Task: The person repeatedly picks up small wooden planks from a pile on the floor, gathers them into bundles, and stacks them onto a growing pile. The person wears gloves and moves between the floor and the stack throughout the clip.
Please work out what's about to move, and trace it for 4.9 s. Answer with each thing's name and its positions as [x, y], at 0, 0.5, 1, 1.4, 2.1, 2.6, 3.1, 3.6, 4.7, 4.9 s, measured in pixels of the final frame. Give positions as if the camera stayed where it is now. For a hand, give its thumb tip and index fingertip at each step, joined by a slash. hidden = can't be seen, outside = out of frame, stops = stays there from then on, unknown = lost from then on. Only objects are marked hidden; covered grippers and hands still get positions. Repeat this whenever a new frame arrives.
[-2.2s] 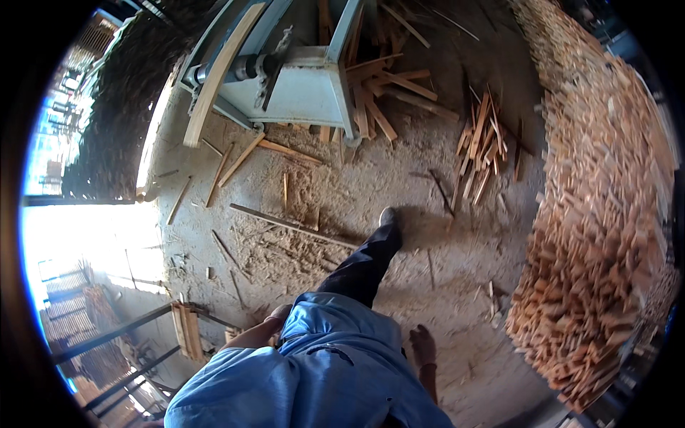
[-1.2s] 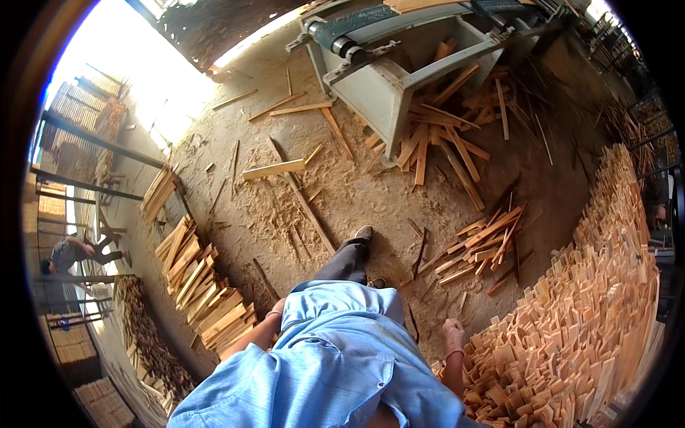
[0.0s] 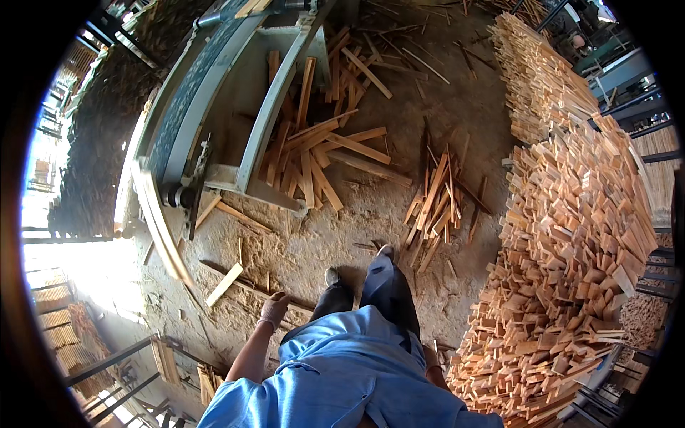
left hand: [289, 298]/[290, 297] [307, 300]/[308, 295] [327, 243]/[324, 246] [342, 132]/[339, 139] [383, 94]/[381, 101] [398, 96]/[395, 102] [419, 83]/[414, 91] [462, 101]/[462, 107] [360, 98]/[351, 100] [368, 86]/[367, 90]
right hand: [415, 346]/[413, 346] [441, 269]/[446, 270] [473, 231]/[473, 229] [458, 253]/[458, 256] [475, 63]/[476, 67] [496, 121]/[492, 120] [470, 41]/[467, 42] [446, 14]/[438, 13] [350, 54]/[345, 58] [355, 43]/[347, 46]

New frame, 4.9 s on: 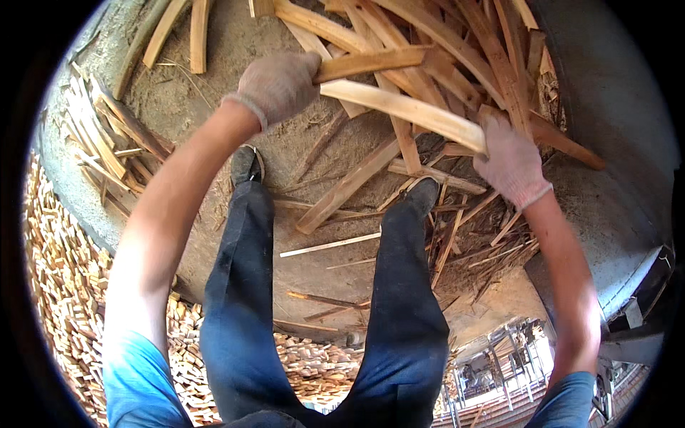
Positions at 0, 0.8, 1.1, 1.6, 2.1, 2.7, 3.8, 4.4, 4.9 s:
pale wooden plank: [405, 108] [445, 140] [445, 140] [445, 140] [445, 140] [445, 140] [432, 130] [422, 97] [385, 78]
bark-edged wooden strip: [366, 62] [408, 208] [473, 219] hidden hidden hidden hidden hidden hidden
long dark brown plank: hidden hidden hidden [495, 40] [490, 25] [564, 279] hidden hidden hidden
bundle of wooden planks: hidden [422, 34] [422, 34] [422, 34] [422, 34] [422, 34] [422, 34] [464, 75] [448, 84]
left hand: [310, 82]/[302, 73] [397, 356]/[397, 349] [383, 331]/[362, 299] [329, 305]/[324, 288] [368, 285]/[361, 267] [414, 235]/[403, 221] [409, 113]/[398, 120] [425, 98]/[408, 101] [360, 67]/[331, 79]
right hand: [481, 157]/[487, 130] [392, 264]/[394, 238] [471, 291]/[484, 273] [491, 276]/[514, 253] [523, 85]/[533, 68] [510, 231]/[531, 209] [512, 113]/[526, 105] [491, 95]/[498, 97] [480, 25]/[509, 20]

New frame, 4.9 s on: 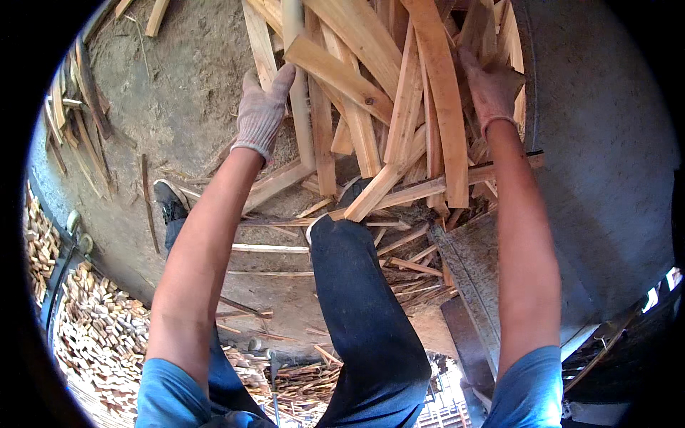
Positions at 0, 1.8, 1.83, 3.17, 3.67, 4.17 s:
bundle of wooden planks: [375, 102] [325, 114] [327, 110] [252, 236] [196, 253] [176, 241]
left hand: [290, 64]/[264, 72] [295, 111]/[295, 102] [294, 109]/[296, 103] [270, 254]/[242, 215] [195, 266]/[220, 256] [169, 240]/[197, 233]
right hand: [453, 48]/[492, 55] [329, 122]/[401, 102] [325, 131]/[399, 102] [298, 181]/[295, 182] [226, 193]/[227, 212] [184, 209]/[220, 216]

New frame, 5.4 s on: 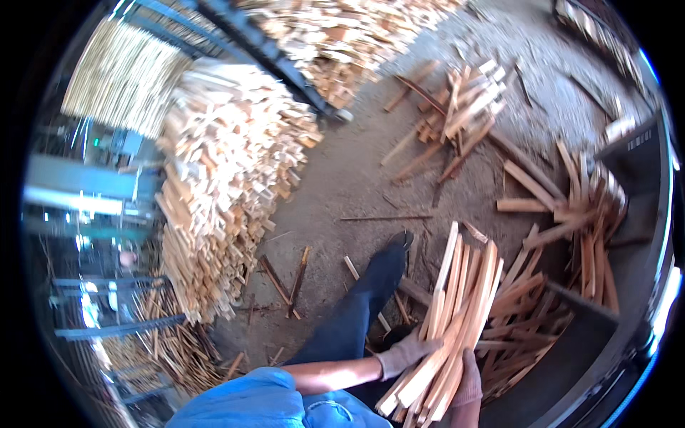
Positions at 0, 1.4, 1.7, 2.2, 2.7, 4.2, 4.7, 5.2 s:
bundle of wooden planks: [449, 326] [172, 254] [178, 251] hidden hidden hidden hidden hidden
orange-brown wooden plank: hidden [429, 184] [429, 184] [429, 184] [429, 184] [429, 184] [428, 188] [416, 212]
left hand: [443, 341]/[436, 326] [181, 253]/[173, 263] [194, 271]/[180, 277] [194, 295]/[183, 292] [267, 307]/[268, 295] [377, 362]/[381, 349] [394, 319]/[398, 303] [392, 301]/[395, 288]
right hand: [471, 348]/[449, 342] [197, 296]/[200, 277] [315, 320]/[333, 314] [299, 322]/[319, 323] [364, 370]/[375, 372] [408, 370]/[419, 370] [434, 239]/[449, 232] [411, 258]/[418, 261]

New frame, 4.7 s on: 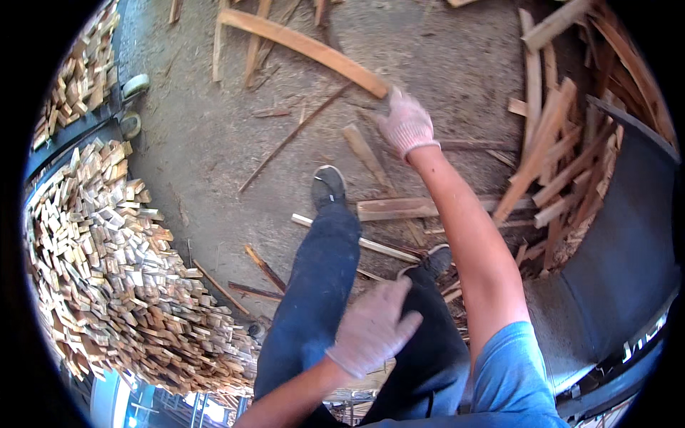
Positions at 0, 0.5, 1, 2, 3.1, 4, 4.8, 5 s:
orange-brown wooden plank: [308, 46] [318, 97] [517, 150] [508, 137] hidden hidden hidden hidden
bundle of wooden slats: [538, 139] [538, 139] [538, 139] [516, 165] [470, 170] [449, 165] [472, 159] [472, 166]
left hand: [419, 319]/[406, 281] [395, 301]/[384, 265] [410, 284]/[395, 255] [533, 157]/[504, 137] [462, 206]/[435, 178] [459, 187]/[438, 164] [497, 194]/[495, 165] [539, 230]/[527, 210]
right hand: [380, 113]/[397, 86] [368, 171]/[383, 165] [477, 232]/[490, 230] [548, 165]/[557, 171] [483, 213]/[487, 204] [529, 168]/[534, 168] [538, 261]/[553, 259] [574, 205]/[580, 213]

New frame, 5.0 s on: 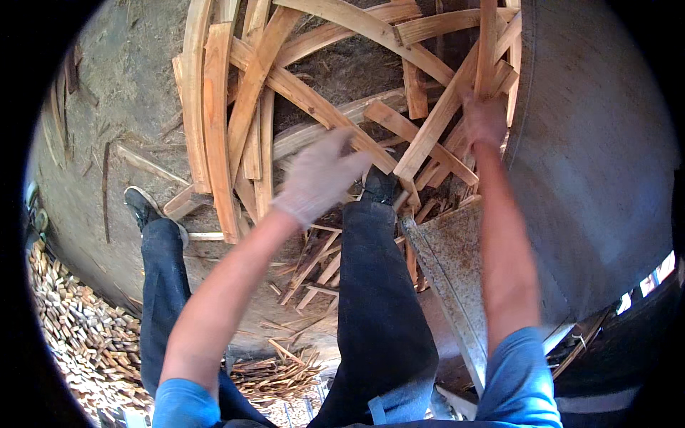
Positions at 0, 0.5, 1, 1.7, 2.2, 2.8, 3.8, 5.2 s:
bundle of wooden slats: [223, 118] [223, 118] [230, 125] [209, 134] [198, 150] [208, 141] [207, 139] [233, 122]
smooth tan wooden plank: [487, 48] [407, 91] [192, 127] [161, 99] hidden hidden hidden hidden
flat brown wooden plank: [471, 116] [471, 116] [478, 106] [292, 93] [181, 157] hidden hidden hidden
left hand: [365, 152]/[345, 128] [384, 180]/[364, 175] [256, 222]/[245, 217] [199, 143]/[185, 134] [198, 179]/[194, 172] [207, 168]/[199, 164] [194, 168]/[191, 170] [390, 46]/outside
right hand: [458, 90]/[483, 100] [346, 208]/[363, 186] [421, 153]/[436, 137] [283, 122]/[308, 109] [260, 100]/[259, 72] [311, 12]/[314, 11] [217, 70]/[238, 44] [440, 133]/[466, 135]

